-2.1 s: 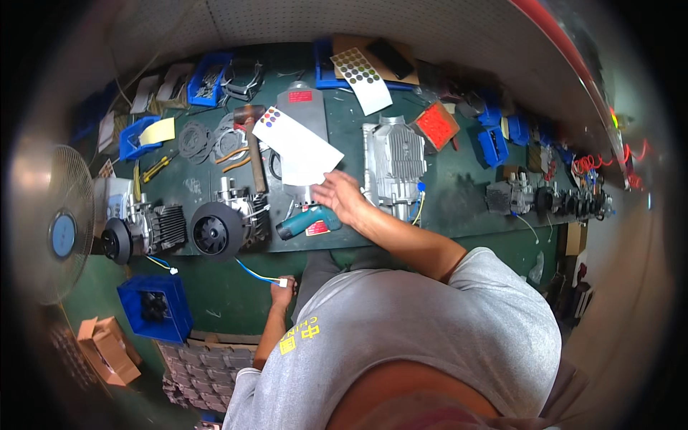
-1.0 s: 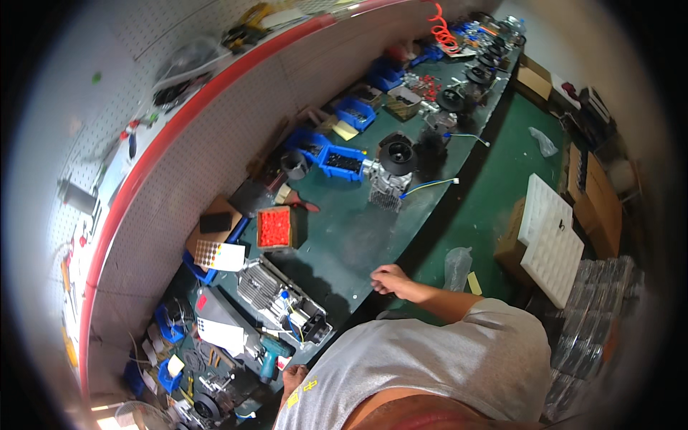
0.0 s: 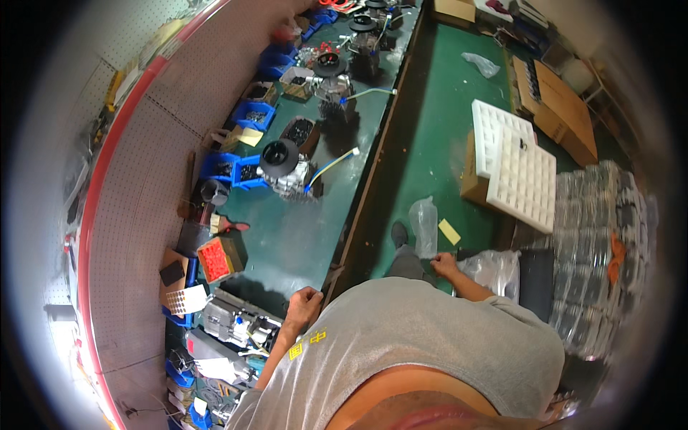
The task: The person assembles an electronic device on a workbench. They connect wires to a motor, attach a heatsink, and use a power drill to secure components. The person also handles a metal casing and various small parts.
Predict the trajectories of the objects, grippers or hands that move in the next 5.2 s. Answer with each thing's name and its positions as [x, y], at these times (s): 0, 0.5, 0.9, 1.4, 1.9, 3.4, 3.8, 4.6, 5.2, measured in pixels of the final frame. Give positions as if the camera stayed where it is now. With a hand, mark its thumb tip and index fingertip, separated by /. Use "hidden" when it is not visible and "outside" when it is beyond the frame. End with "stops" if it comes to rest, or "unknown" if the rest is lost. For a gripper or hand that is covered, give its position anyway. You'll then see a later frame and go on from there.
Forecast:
white sensor wire with connector: hidden hidden hidden hidden [304, 63] hidden [283, 307] [272, 346] [252, 355]
left hand: [320, 295]/[317, 298] [331, 269]/[330, 275] [331, 249]/[333, 254] [369, 273]/[375, 274] [379, 246]/[386, 248] [261, 240]/[265, 225] [282, 307]/[282, 297] [279, 351]/[282, 346] [260, 364]/[266, 366]
right hand: [431, 262]/[432, 264] [409, 117]/[407, 118] [353, 70]/[349, 67] [317, 77]/[316, 71] [304, 69]/[307, 70] [284, 179]/[278, 180] [329, 272]/[323, 272] [264, 342]/[268, 341] [240, 344]/[245, 344]

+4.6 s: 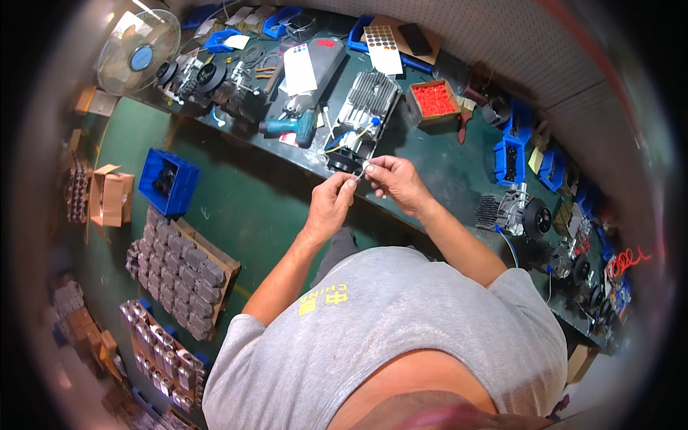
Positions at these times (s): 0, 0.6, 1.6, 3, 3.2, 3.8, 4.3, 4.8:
white sensor wire with connector: [360, 174] [343, 140] [367, 86] [370, 94] stops
left hand: [354, 181]/[357, 184] [329, 148]/[325, 154] [356, 96]/[355, 104] [367, 114]/[368, 103] [369, 116]/[370, 106] [373, 114]/[367, 103] [371, 111]/[365, 111] [372, 112]/[365, 111]
right hand: [368, 168]/[364, 168] [360, 130]/[357, 134] [381, 83]/[382, 76] [380, 91]/[375, 84] stops

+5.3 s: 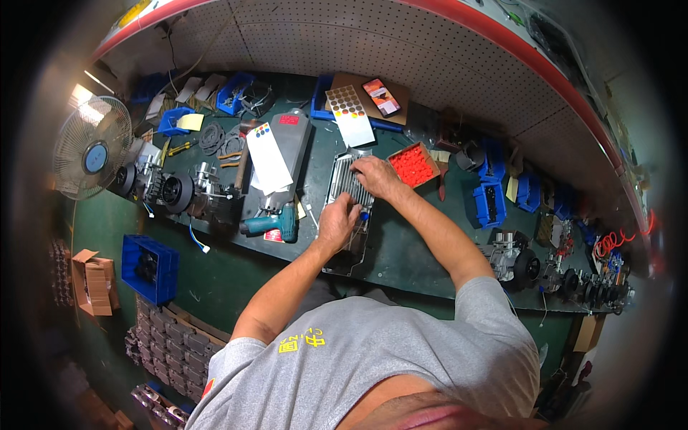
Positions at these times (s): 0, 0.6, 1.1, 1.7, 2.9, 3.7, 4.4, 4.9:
white sensor wire with connector: [351, 184] [352, 184] [352, 183] [351, 184] [354, 191] [351, 206] [354, 208] [349, 207]
left hand: [359, 207]/[351, 205] [359, 207]/[351, 206] [359, 208]/[352, 206] [359, 208]/[351, 207] [350, 212]/[352, 202] [351, 230]/[352, 220] [348, 237]/[351, 226] [269, 226]/[266, 217]
right hand: [359, 175]/[355, 169] [360, 174]/[355, 169] [359, 175]/[355, 169] [360, 175]/[355, 169] [356, 206]/[357, 195] [356, 205]/[375, 189] stops

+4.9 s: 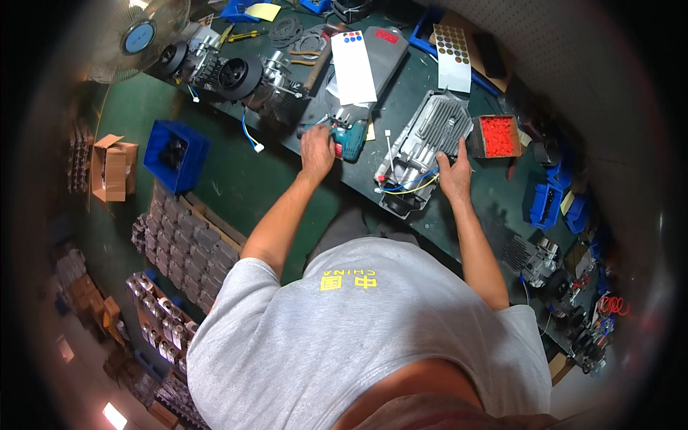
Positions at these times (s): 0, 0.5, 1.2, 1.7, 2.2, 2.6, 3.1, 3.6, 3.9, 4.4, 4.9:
long flat metal file: [320, 123] [319, 129] [318, 139] [387, 140] [416, 173] [421, 171] [426, 169] stops
left hand: [330, 139]/[330, 128] [322, 121]/[321, 119] [309, 155]/[304, 156] [378, 168]/[378, 166] [407, 185]/[412, 173] [413, 183]/[416, 171] [423, 186]/[424, 171] stops

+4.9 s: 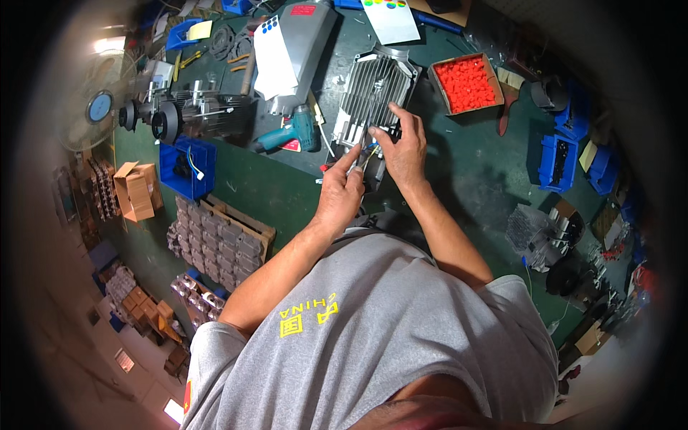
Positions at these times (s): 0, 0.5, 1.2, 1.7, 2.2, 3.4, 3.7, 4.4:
long flat metal file: [362, 145] [361, 156] [368, 154] [365, 152] [367, 149] [377, 173] [451, 178] [467, 186]
left hand: [361, 171]/[360, 151] [356, 174]/[361, 157] [372, 172]/[368, 166] [363, 160]/[362, 156] [362, 157]/[361, 152] [369, 172]/[381, 146] [320, 150]/[326, 140] [299, 121]/[306, 116]
right hand: [378, 129]/[394, 107] [395, 124]/[396, 103] [393, 124]/[396, 102] [392, 125]/[396, 102] [392, 125]/[396, 101] [405, 141]/[401, 127] [449, 160]/[448, 155] [404, 268]/[408, 266]

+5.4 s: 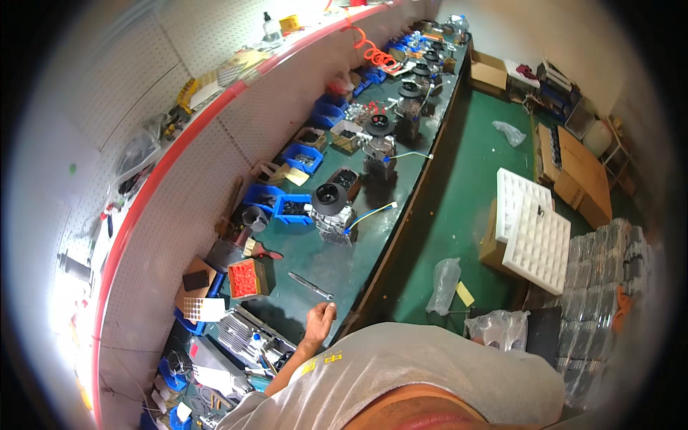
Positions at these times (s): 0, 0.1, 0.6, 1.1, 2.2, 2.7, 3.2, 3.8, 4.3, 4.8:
left hand: [333, 306]/[334, 317] [333, 307]/[333, 317] [331, 323]/[332, 323] [337, 324]/[337, 315] [393, 303]/[394, 298] [371, 297]/[373, 292] [366, 309]/[365, 306] [365, 297]/[361, 296] [357, 324]/[353, 322] [422, 271]/[423, 272]
right hand: [462, 340]/[466, 342] [456, 346]/[460, 347] [446, 336]/[450, 332] [451, 356]/[454, 357] [452, 378]/[450, 383] [438, 383]/[434, 387] [425, 394]/[420, 400] [470, 318]/[468, 319] [465, 313]/[464, 314] [470, 324]/[470, 327]

